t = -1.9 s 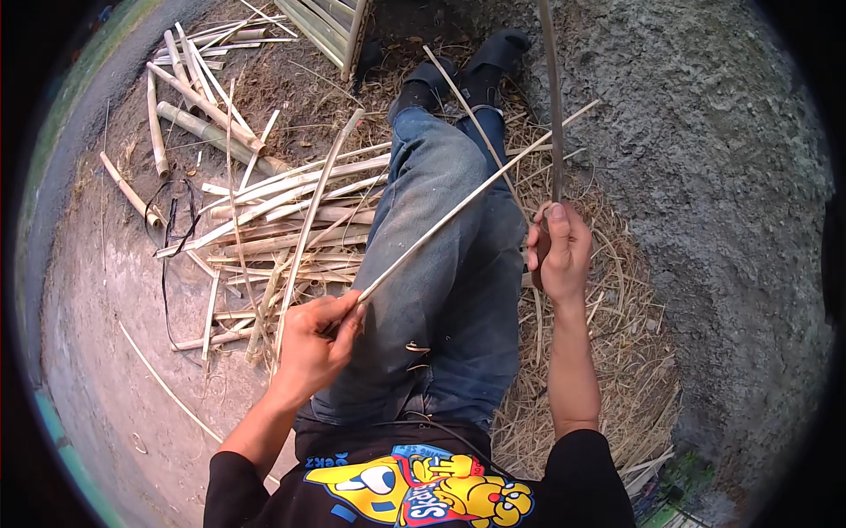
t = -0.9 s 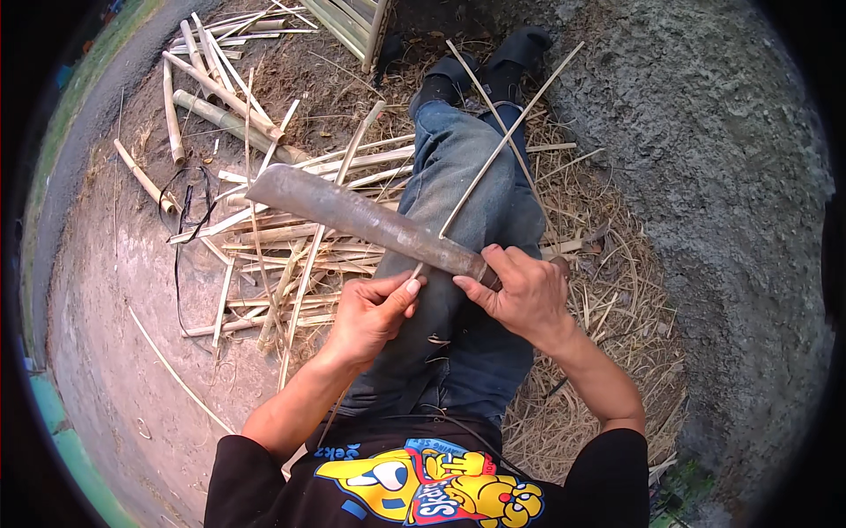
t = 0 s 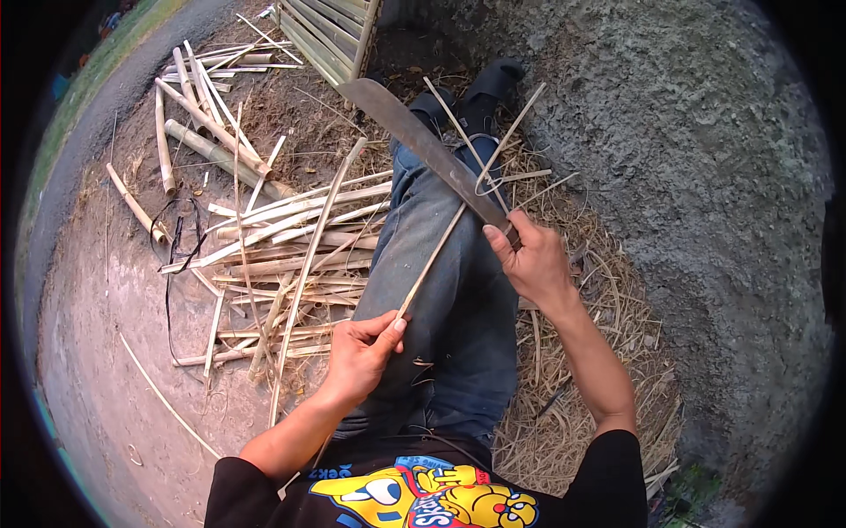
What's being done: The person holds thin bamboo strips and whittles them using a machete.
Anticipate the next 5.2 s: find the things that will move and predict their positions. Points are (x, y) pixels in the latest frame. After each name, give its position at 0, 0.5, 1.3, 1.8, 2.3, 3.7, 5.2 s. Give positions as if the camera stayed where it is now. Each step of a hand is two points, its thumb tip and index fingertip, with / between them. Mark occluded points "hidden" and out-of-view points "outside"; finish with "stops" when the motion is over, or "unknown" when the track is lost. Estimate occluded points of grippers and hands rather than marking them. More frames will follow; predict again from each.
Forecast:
machete with wooden handle: (446, 164) (498, 126) (591, 162) (531, 168) (561, 177) (494, 198) (485, 212)
left hand: (403, 319)/(410, 316) (389, 324)/(396, 323) (376, 332)/(383, 335) (357, 321)/(362, 326) (330, 313)/(333, 314) (352, 302)/(356, 297) (283, 318)/(287, 310)
right hand: (479, 239)/(503, 237) (524, 193)/(538, 204) (587, 199)/(570, 215) (555, 215)/(541, 219) (560, 212)/(553, 237) (502, 252)/(497, 275) (493, 264)/(484, 284)

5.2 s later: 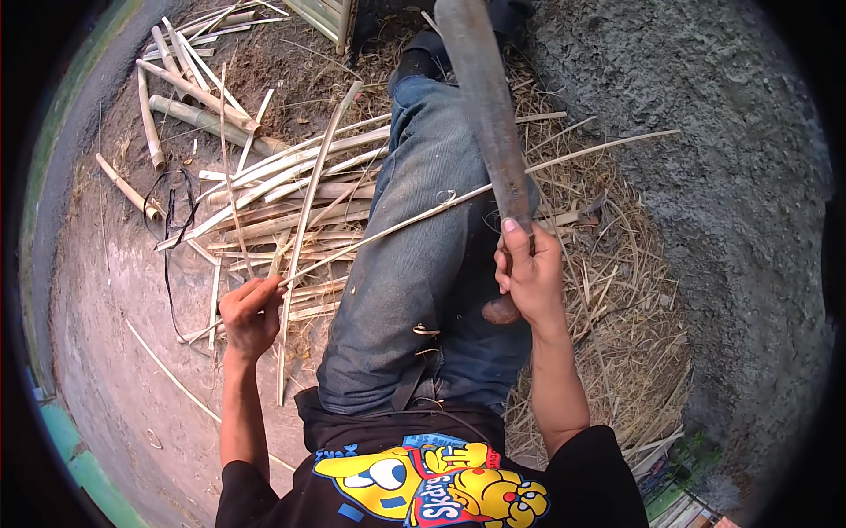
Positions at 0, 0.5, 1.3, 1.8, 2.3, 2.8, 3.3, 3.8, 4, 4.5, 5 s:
machete with wooden handle: (502, 156) (556, 156) (466, 174) (444, 163) (563, 158) (512, 157) (510, 172) (540, 167) (514, 178) (508, 173) (505, 167)
long thin bamboo strip: (423, 216) (429, 215) (439, 216) (443, 216) (439, 211) (448, 210) (438, 216) (454, 209) (459, 214) stops
left hand: (276, 284)/(280, 276) (291, 273)/(296, 263) (319, 265)/(327, 252) (323, 258)/(328, 247) (320, 262)/(320, 258) (330, 259)/(330, 253) (342, 258)/(341, 252) (360, 256)/(359, 248) (366, 257)/(365, 249) (371, 252)/(369, 243) (373, 245)/(374, 238)
right hand: (513, 216)/(502, 238) (537, 208)/(525, 237) (484, 239)/(477, 260) (481, 235)/(479, 257) (538, 206)/(523, 232) (515, 225)/(505, 253) (520, 225)/(508, 254) (526, 228)/(513, 254) (508, 237)/(496, 264) stops

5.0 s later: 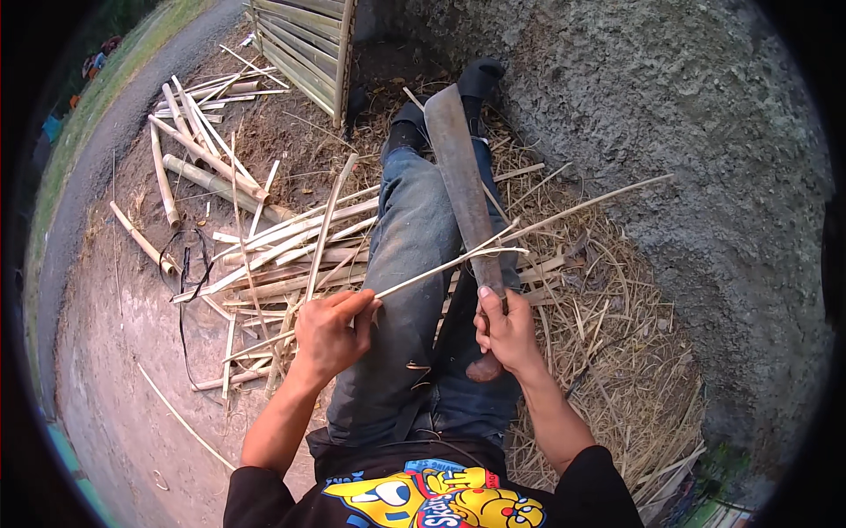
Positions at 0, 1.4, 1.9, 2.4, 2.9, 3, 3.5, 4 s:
machete with wooden handle: (475, 224) (536, 210) (592, 154) (360, 295) (371, 302) (368, 291) (380, 277) (398, 243)
long thin bamboo strip: (443, 267) (358, 268) (450, 285) (408, 262) (422, 269) (417, 265) (428, 268) (419, 275)
left hand: (370, 298)/(370, 292) (399, 375)/(395, 320) (332, 330)/(335, 341) (375, 320)/(384, 339) (390, 328)/(393, 344) (391, 323)/(393, 337) (397, 336)/(396, 351) (374, 338)/(375, 357)
right hand: (479, 285)/(477, 306) (521, 270)/(536, 269) (570, 240)/(595, 221) (439, 330)/(451, 310) (431, 341)/(465, 318) (427, 333)/(464, 313) (439, 317)/(473, 303) (455, 275)/(490, 265)

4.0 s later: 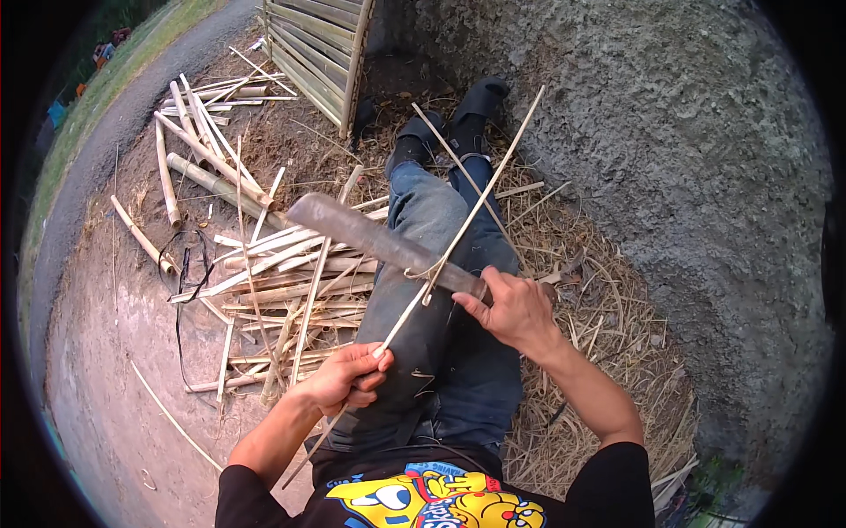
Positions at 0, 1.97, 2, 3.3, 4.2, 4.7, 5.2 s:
machete with wooden handle: (407, 255) (420, 222) (419, 227) (438, 196) (407, 248) (483, 175) (581, 236)
long thin bamboo strip: (427, 286) (427, 269) (427, 272) (431, 274) (425, 285) (430, 278) (436, 283)
left hand: (381, 345)/(381, 364) (384, 322)/(387, 343) (383, 322)/(386, 344) (392, 328)/(392, 350) (378, 347)/(377, 369) (360, 361)/(359, 381) (370, 354)/(368, 371)
right hand: (462, 287)/(494, 280) (460, 265)/(479, 261) (462, 265)/(485, 257) (475, 261)/(496, 257) (472, 266)/(500, 250) (519, 211)/(535, 216) (593, 236)/(569, 249)

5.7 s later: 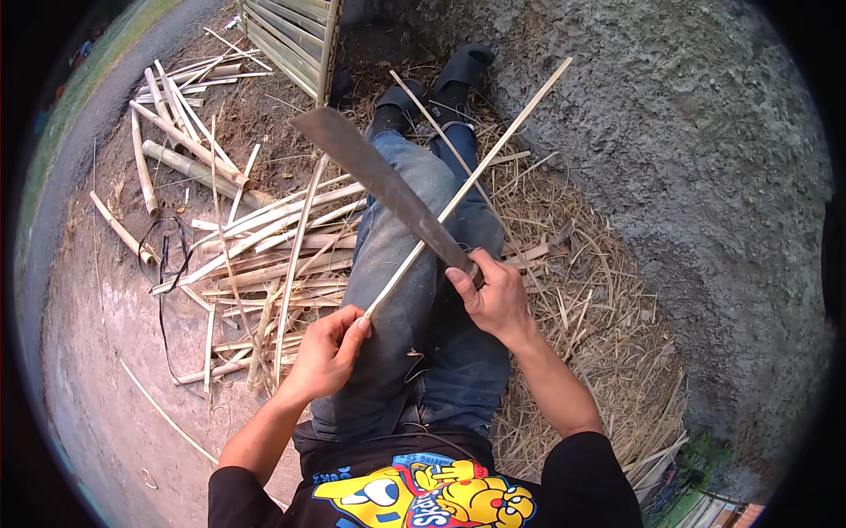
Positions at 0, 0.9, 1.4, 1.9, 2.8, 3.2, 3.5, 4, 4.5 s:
machete with wooden handle: (410, 209) (377, 217) (576, 138) (429, 169) (570, 126) (552, 130) (407, 195) (378, 207) (437, 163)
long thin bamboo strip: (410, 261) (402, 265) (387, 253) (405, 271) (396, 277) (390, 269) stops
left hand: (365, 318)/(364, 337) (333, 347)/(331, 365) (328, 343)/(327, 363) (356, 331)/(354, 350) (307, 373)/(307, 391) (307, 361)/(308, 379) (305, 357)/(307, 372) (321, 351)/(320, 371) (310, 359)/(309, 377)
right hand: (462, 260)/(479, 260) (452, 240)/(475, 226) (567, 173)/(549, 200) (459, 231)/(483, 236) (552, 144)/(558, 163) (561, 160)/(547, 189) (464, 235)/(489, 233) (448, 231)/(478, 218) (490, 199)/(511, 197)

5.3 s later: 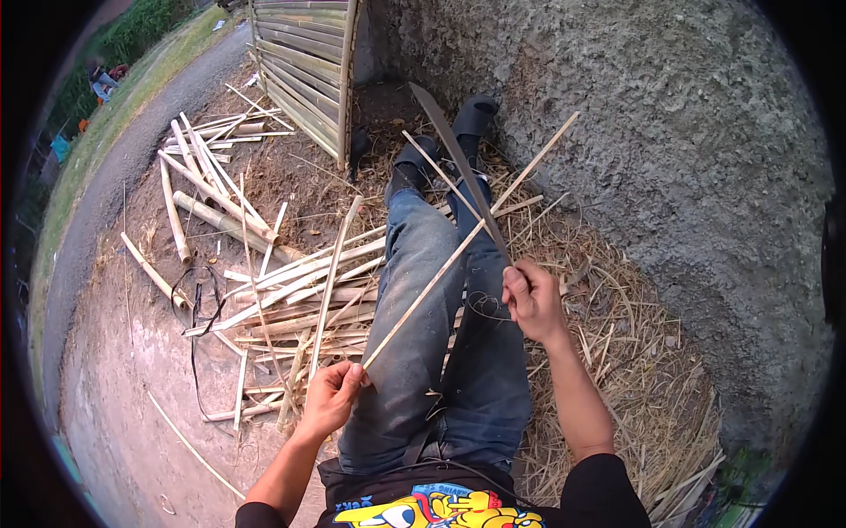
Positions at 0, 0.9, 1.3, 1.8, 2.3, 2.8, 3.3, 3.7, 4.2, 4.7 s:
machete with wooden handle: (481, 205) (367, 326) (402, 249) (493, 164) (485, 182) (580, 162) (449, 236) (498, 198) (462, 231) (577, 188)
long thin bamboo strip: (423, 293) (411, 311) (424, 308) (420, 311) (415, 325) (417, 329) (407, 318) (399, 318) (394, 316) (378, 296)
left hand: (359, 363)/(366, 382) (382, 351)/(393, 365) (396, 352)/(407, 366) (381, 378)/(389, 394) (362, 403)/(366, 420) (344, 411)/(350, 426) (334, 377)/(335, 372) (309, 385)/(309, 379) (295, 378)/(295, 371) (283, 366)/(285, 360)
right hand: (514, 261)/(508, 280) (428, 352)/(456, 328) (447, 309)/(476, 292) (504, 225)/(518, 237) (504, 237)/(518, 246) (579, 175)/(574, 202) (491, 275)/(514, 281) (522, 249)/(537, 263) (506, 270)/(528, 275) (583, 211)/(575, 240)

